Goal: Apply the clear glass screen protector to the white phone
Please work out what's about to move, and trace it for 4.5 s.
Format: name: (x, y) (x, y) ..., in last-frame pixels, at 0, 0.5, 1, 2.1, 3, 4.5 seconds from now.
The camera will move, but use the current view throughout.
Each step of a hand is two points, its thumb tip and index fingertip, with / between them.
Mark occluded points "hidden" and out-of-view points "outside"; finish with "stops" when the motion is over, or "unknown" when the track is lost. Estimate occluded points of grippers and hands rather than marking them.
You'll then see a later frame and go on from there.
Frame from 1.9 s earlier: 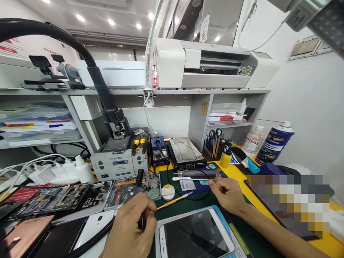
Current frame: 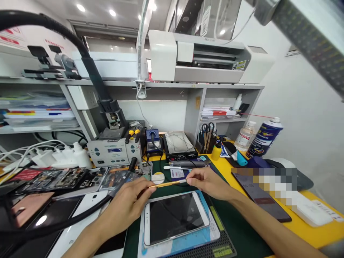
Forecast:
left hand: (154, 186)/(155, 195) (150, 187)/(147, 193) (153, 187)/(152, 180) (151, 184)/(145, 198) (151, 182)/(144, 200) (153, 186)/(151, 191)

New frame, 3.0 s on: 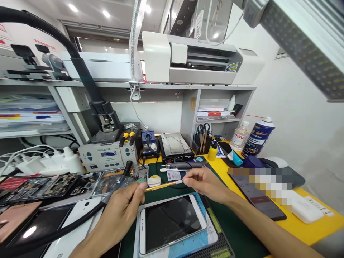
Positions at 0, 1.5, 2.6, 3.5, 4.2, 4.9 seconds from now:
left hand: (146, 187)/(139, 207) (148, 191)/(147, 197) (149, 189)/(141, 208) (146, 188)/(139, 208) (148, 192)/(144, 203) (149, 194)/(145, 198)

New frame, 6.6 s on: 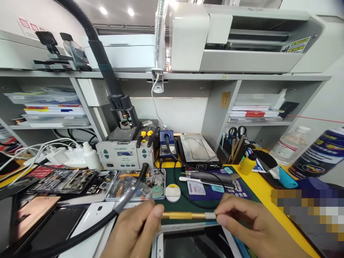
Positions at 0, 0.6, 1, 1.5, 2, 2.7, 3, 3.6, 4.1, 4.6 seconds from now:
gold-handled craft knife: (187, 216) (183, 196) (182, 195) (184, 195) (184, 196) (186, 195) (185, 205) hidden hidden hidden
white phone with black screen: (196, 245) (196, 245) (196, 245) (196, 245) (196, 245) (196, 245) (196, 245) (192, 256) (212, 253) (205, 206)
left hand: (161, 208)/(155, 238) (170, 220)/(167, 214) (167, 211)/(160, 226) (172, 217)/(168, 209) (170, 216)/(165, 215) (168, 233)/(164, 218) outside/(172, 225) outside/(188, 219) outside/(223, 227) (199, 212)/(195, 198)
right hand: (215, 214)/(218, 225) (220, 210)/(219, 218) (219, 211)/(219, 218) (220, 207)/(221, 215) (219, 207)/(219, 212) (223, 193)/(216, 193) (223, 208)/(220, 218) (226, 243)/(214, 236) outside (245, 221)/(232, 220)

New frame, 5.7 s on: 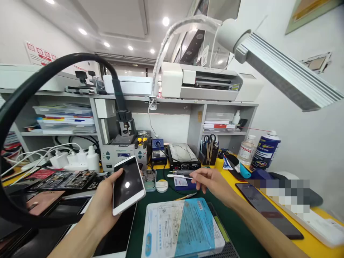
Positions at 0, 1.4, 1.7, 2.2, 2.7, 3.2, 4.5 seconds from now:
white phone with black screen: (128, 185) (132, 190) (134, 192) (135, 196) stops
small folded white wipe: (162, 184) (164, 191) (156, 214) (154, 220) (153, 212) (152, 215) (151, 217)
left hand: (127, 172)/(135, 170) (130, 168)/(138, 167) (131, 168)/(140, 168) (132, 171)/(142, 169) (134, 171)/(143, 173) (134, 172)/(142, 176) (134, 172)/(141, 181)
right hand: (191, 174)/(190, 180) (161, 187)/(162, 190) (154, 212)/(158, 214) (149, 216)/(157, 214) (151, 203)/(156, 216) (147, 208)/(155, 215) (147, 216)/(152, 222)

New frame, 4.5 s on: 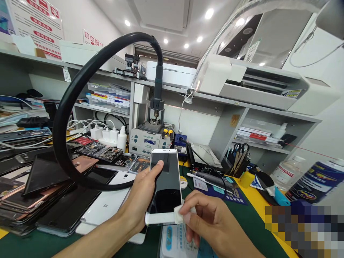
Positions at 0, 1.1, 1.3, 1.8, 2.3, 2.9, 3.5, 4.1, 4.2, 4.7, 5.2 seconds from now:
white phone with black screen: (164, 186) (166, 189) (167, 190) (169, 194) (173, 199) (180, 208) (192, 214) (201, 228) (202, 228) (205, 235) (208, 243)
small folded white wipe: (182, 214) (187, 216) (188, 220) (190, 217) (195, 205) (207, 192) (222, 189) (220, 201) (219, 201) (210, 198) (204, 201)
left hand: (166, 161)/(170, 172) (169, 162)/(174, 166) (170, 163)/(176, 167) (170, 166)/(177, 166) (176, 171)/(184, 172) (186, 180)/(195, 188) (199, 189)/(212, 208) (210, 213)/(211, 233) (211, 216)/(213, 238) (209, 224)/(208, 243) (209, 236)/(207, 248)
right hand: (180, 211)/(180, 218) (172, 229)/(184, 225) (175, 235)/(183, 235) (179, 230)/(188, 232) (184, 207)/(195, 220) (196, 190)/(209, 210) (215, 184)/(232, 209) (216, 200)/(234, 214) (215, 200)/(230, 215) (207, 196)/(210, 210) (200, 200)/(211, 211)

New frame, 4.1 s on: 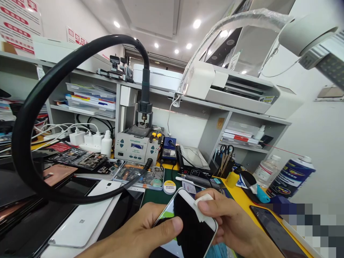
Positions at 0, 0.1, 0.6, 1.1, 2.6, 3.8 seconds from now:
white phone with black screen: (183, 237) (183, 237) (187, 243) (191, 251) (171, 233) (156, 215)
small folded white wipe: (204, 205) (202, 205) (193, 203) (188, 207) (200, 197) (181, 214)
left hand: (191, 220)/(193, 240) (192, 223)/(196, 245) (191, 232)/(191, 251) (191, 244)/(191, 256) (180, 206)/(185, 230) (162, 176)/(165, 193)
right hand: (199, 204)/(217, 217) (197, 204)/(213, 218) (190, 201)/(194, 215) (183, 206)/(195, 216) (194, 194)/(216, 210) (170, 209)/(195, 250)

